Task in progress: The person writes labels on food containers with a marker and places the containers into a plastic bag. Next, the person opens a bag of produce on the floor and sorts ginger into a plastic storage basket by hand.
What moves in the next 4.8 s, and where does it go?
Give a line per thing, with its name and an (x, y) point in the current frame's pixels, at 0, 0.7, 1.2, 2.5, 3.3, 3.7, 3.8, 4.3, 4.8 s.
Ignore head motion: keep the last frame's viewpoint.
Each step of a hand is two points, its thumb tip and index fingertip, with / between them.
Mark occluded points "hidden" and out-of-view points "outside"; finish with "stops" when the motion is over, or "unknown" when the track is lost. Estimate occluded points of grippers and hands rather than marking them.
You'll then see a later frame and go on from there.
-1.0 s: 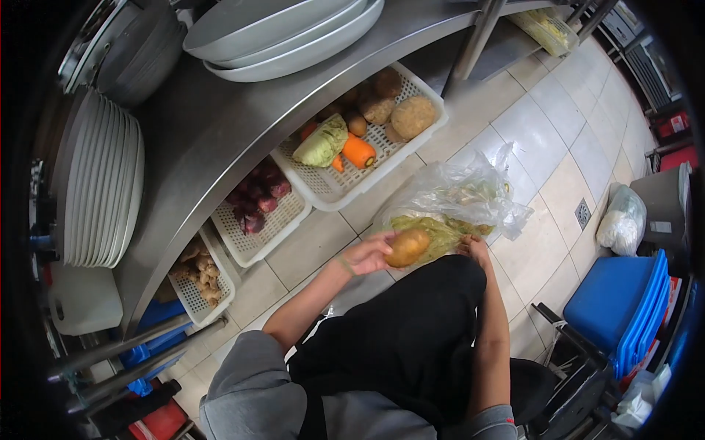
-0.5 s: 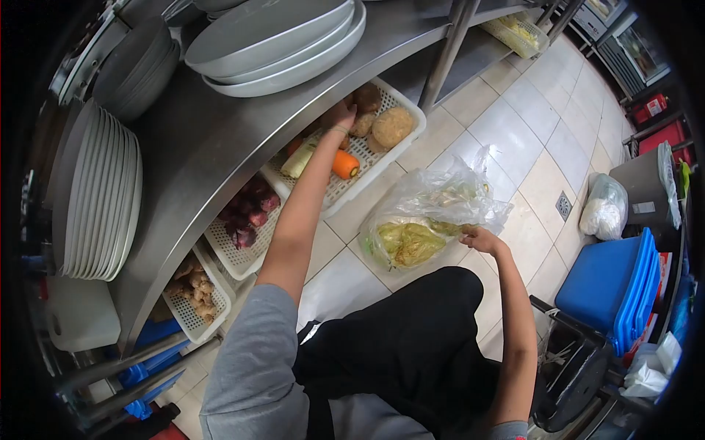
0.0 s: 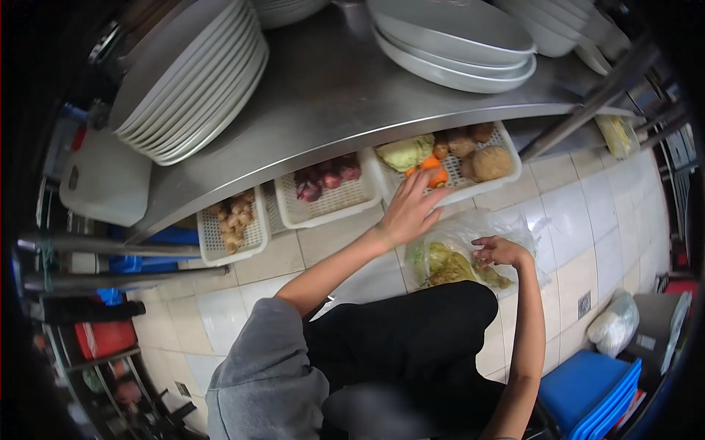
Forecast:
green plastic bag of ginger: (454, 265) (453, 261) (476, 275) (485, 269) (463, 282) (461, 288) (463, 289) (454, 294) (406, 281)
large clear plastic bag: (485, 233) (485, 233) (496, 245) (519, 252) stops
left hand: (440, 207)/(448, 188) (253, 206)/(236, 206) (448, 264)/(461, 257) (473, 254)/(484, 251) (476, 266)/(482, 262) (479, 260)/(474, 263) (482, 263)/(477, 266) (459, 270)/(449, 265) (377, 270)/(376, 270)
right hand: (474, 256)/(475, 245) (448, 249)/(446, 234) (533, 261)/(538, 241) (494, 274)/(503, 258) (484, 274)/(486, 269) (485, 281)/(493, 274) (481, 281)/(491, 274) (475, 259)/(481, 251) (447, 251)/(446, 250)

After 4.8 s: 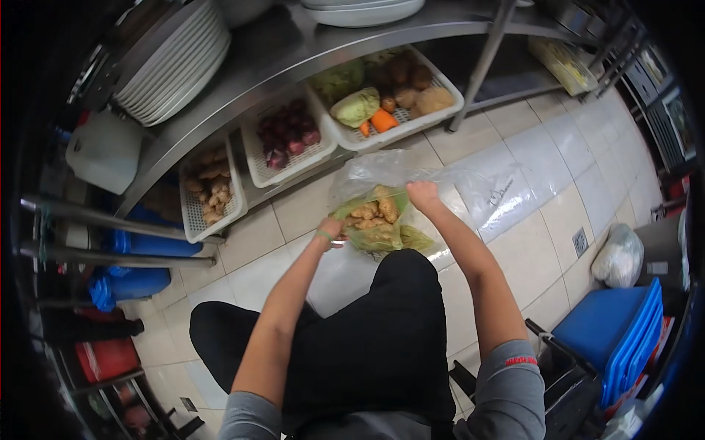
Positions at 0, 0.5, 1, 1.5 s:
green plastic bag of ginger: (374, 220) (329, 238) (298, 251) (268, 267)
left hand: (347, 218)/(347, 221) (304, 248)/(308, 253) (276, 266)/(279, 271) (216, 229)/(218, 235)
right hand: (413, 192)/(413, 192) (360, 198)/(363, 199) (323, 212)/(326, 211) (214, 197)/(226, 192)

